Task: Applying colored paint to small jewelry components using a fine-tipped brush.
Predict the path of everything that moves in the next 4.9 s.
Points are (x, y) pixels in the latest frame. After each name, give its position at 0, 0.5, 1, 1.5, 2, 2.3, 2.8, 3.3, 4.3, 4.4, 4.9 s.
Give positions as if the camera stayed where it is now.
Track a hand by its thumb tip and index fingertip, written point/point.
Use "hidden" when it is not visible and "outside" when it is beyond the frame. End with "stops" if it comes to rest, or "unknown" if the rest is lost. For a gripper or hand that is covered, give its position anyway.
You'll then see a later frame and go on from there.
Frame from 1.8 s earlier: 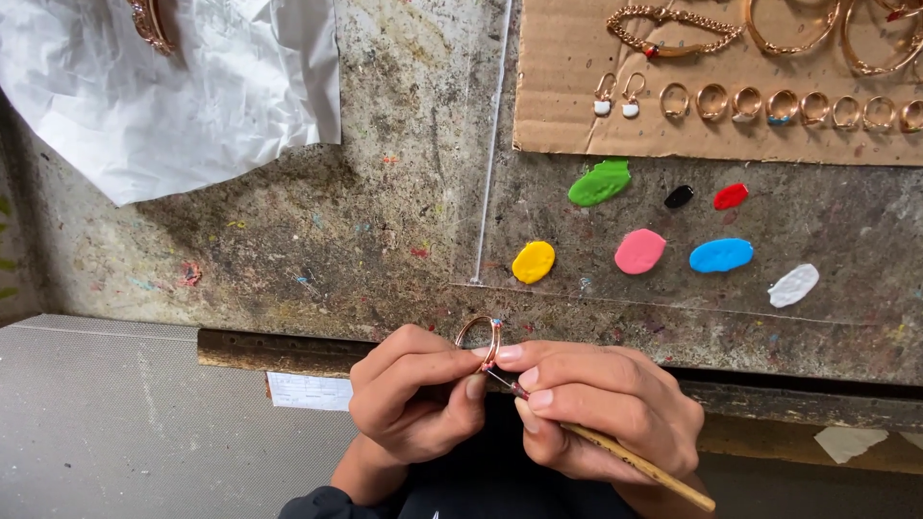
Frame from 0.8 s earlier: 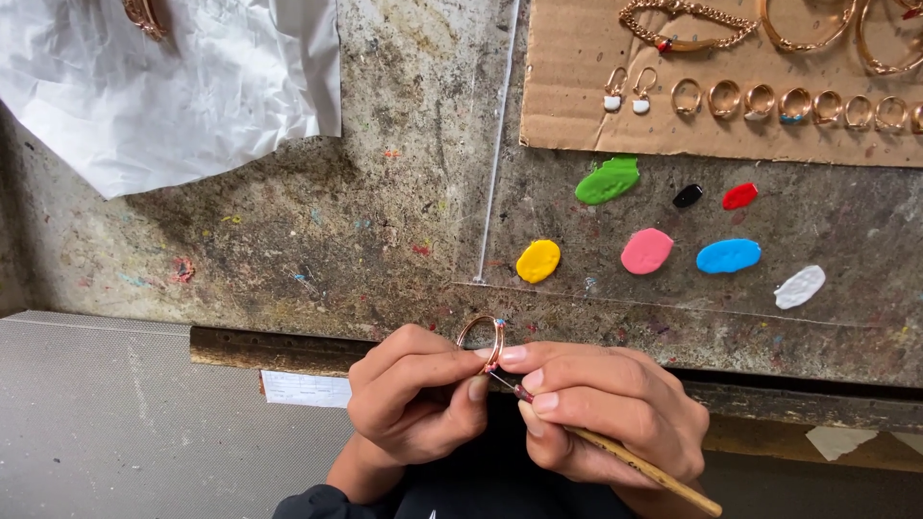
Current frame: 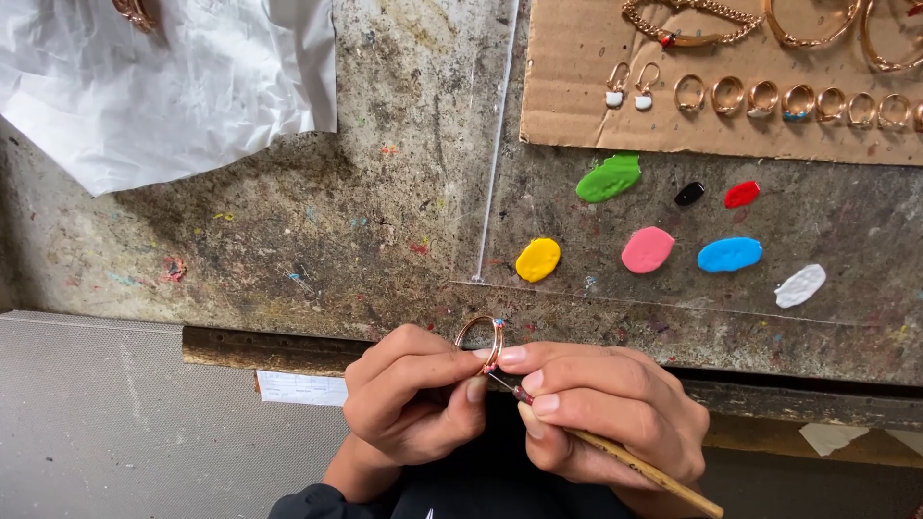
small rose-gold bangle with painted ornaments: (482, 343) (481, 344) (482, 342) (482, 342) (482, 342) (483, 343) (488, 360) (501, 376) (487, 356) (483, 359) (483, 363)
fine-tipped wooden paintbrush: (610, 447) (611, 447) (610, 445) (609, 446) (608, 445) (611, 447) (666, 491) (865, 406) (846, 396) (773, 481) (615, 459)
left hand: (484, 376)/(476, 359) (484, 375)/(476, 358) (483, 376)/(476, 359) (482, 374)/(477, 359) (482, 376)/(477, 358) (483, 377)/(478, 359) (482, 386)/(479, 370) (486, 397)/(488, 384) (479, 392)/(484, 378) (473, 395)/(476, 378) (470, 398)/(472, 379)
right hand: (525, 409)/(546, 406) (527, 404)/(547, 405) (527, 408)/(547, 405) (524, 409)/(550, 404) (524, 410)/(549, 403) (530, 416)/(551, 408) (589, 431)/(617, 439) (801, 335)/(819, 357) (741, 329)/(773, 339) (672, 442)/(669, 417) (528, 422)/(553, 423)

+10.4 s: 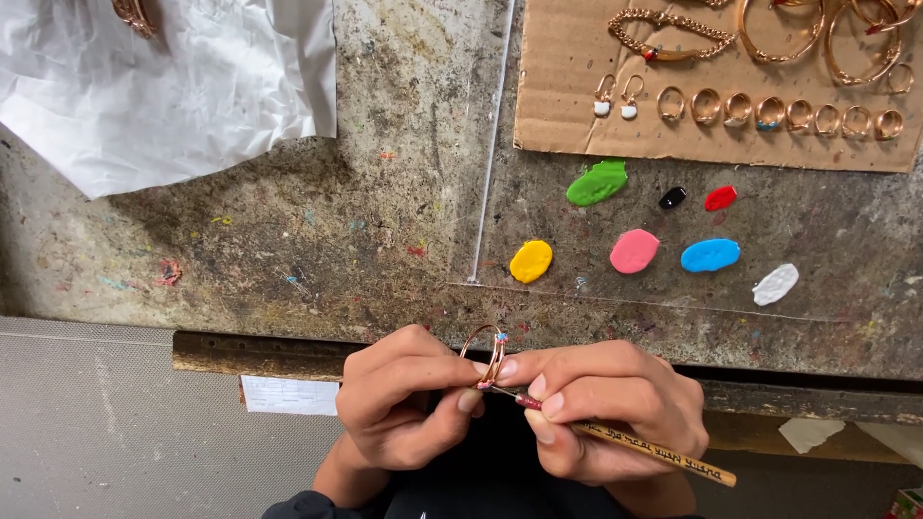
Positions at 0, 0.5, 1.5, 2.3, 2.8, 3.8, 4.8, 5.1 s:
small rose-gold bangle with painted ornaments: (486, 355) (486, 355) (494, 373) (494, 459) outside (549, 495) (524, 437) (530, 446)
fine-tipped wooden paintbrush: (616, 435) (616, 436) (642, 464) (642, 479) outside outside (635, 508) outside
left hand: (476, 390)/(477, 369) (477, 390)/(478, 371) (472, 400)/(482, 382) (461, 500)/(475, 490) outside outside/(529, 506) (535, 472)/(530, 466) (535, 483)/(534, 466)
right hand: (537, 411)/(552, 407) (536, 410)/(553, 408) (571, 443)/(578, 424) (547, 424)/(605, 425) (566, 504)/(616, 504) outside (549, 472)/(614, 480) (562, 484)/(635, 488)

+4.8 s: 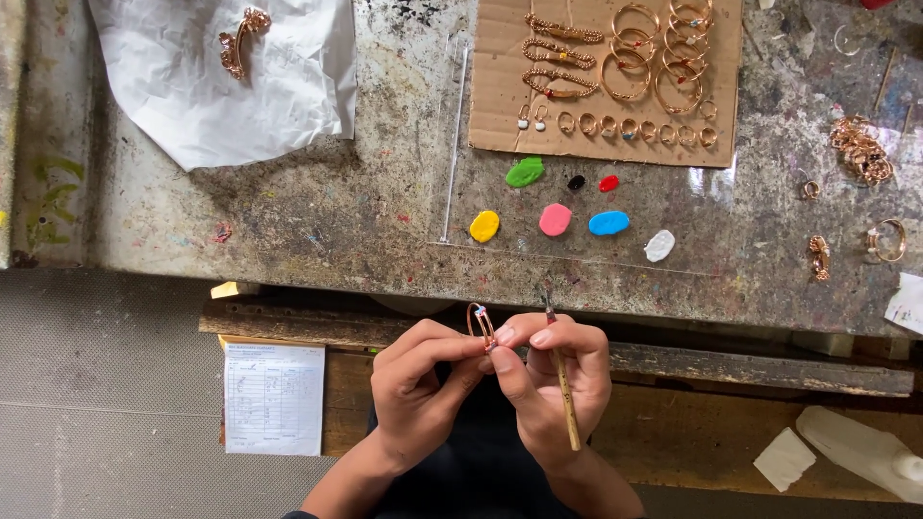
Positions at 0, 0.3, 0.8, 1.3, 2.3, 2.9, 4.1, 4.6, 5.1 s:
small rose-gold bangle with painted ornaments: (482, 326) (485, 327) (479, 322) (470, 303) (450, 266) stops
fine-tipped wooden paintbrush: (561, 369) (570, 378) (562, 382) (675, 282) (651, 199) (532, 309) stops
left hand: (491, 356)/(486, 345) (490, 356)/(488, 340) (463, 339)/(470, 324) (442, 309)/(457, 306) (439, 288)/(443, 273) stops
right hand: (501, 356)/(544, 346) (510, 359)/(558, 348) (509, 362)/(553, 356) (623, 258)/(642, 252) (606, 184)/(616, 181) (480, 285)/(494, 285) (474, 293)/(490, 287) (473, 293)/(489, 286) (477, 298)/(493, 292)

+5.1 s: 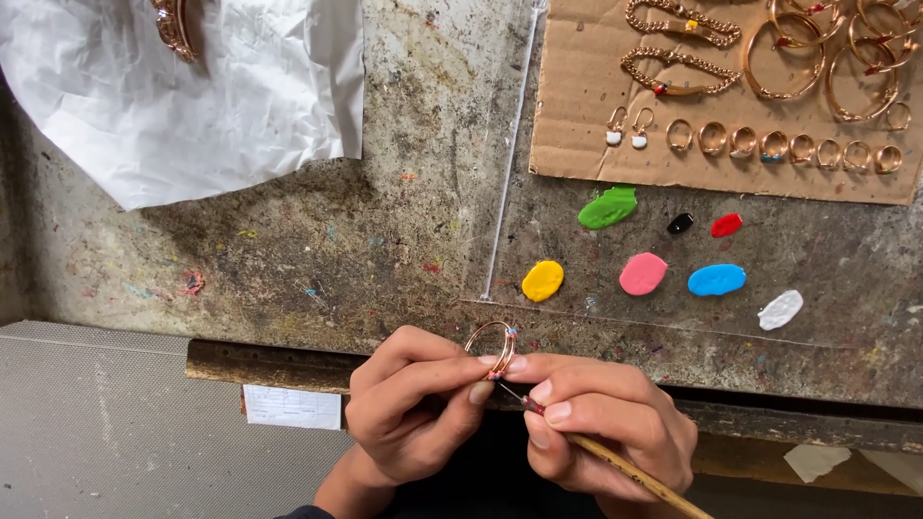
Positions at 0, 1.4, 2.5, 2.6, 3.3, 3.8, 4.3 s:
small rose-gold bangle with painted ornaments: (492, 349) (473, 356) (503, 369) (503, 366) (499, 360) stops
fine-tipped wooden paintbrush: (609, 456) outside (632, 475) (632, 472) (622, 464) stops
left hand: (484, 382)/(484, 360) (513, 357)/(520, 356) (494, 394)/(494, 375) stops
right hand: (533, 416)/(557, 412) outside (554, 423)/(569, 435) (553, 422)/(569, 435) (543, 422)/(561, 426) stops

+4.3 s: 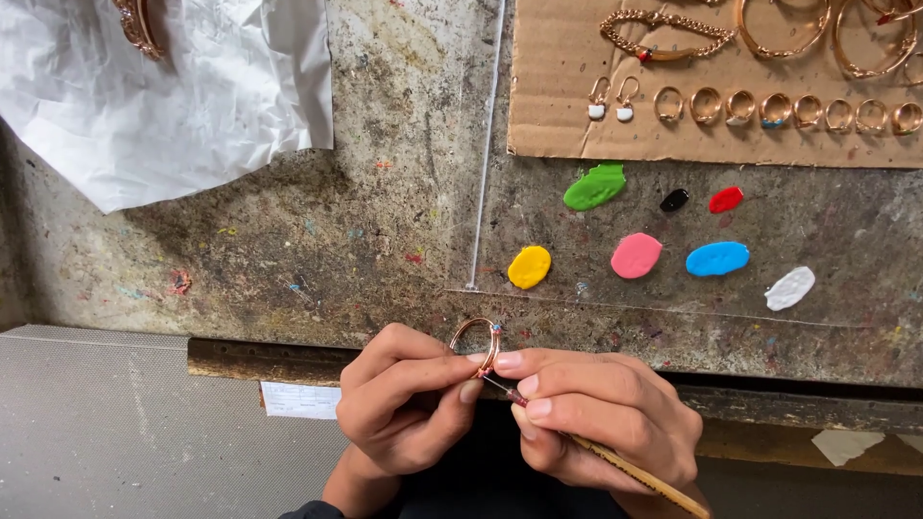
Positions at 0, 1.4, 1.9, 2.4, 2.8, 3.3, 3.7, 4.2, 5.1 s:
small rose-gold bangle with painted ornaments: (477, 346) (477, 345) (483, 354) (479, 402) outside outside hidden hidden hidden
fine-tipped wooden paintbrush: (598, 450) (593, 446) (611, 460) (664, 483) outside outside outside (836, 499) (836, 509)
left hand: (474, 380)/(473, 359) (475, 380)/(471, 356) (476, 384)/(476, 362) (461, 421)/(470, 404) outside outside outside/(874, 6) outside outside
right hand: (519, 412)/(539, 409) (516, 422)/(535, 409) (540, 433)/(559, 423) (611, 434)/(631, 428) (555, 483)/(612, 460) outside (773, 466)/(804, 472) (793, 448)/(795, 440) (788, 453)/(791, 442)

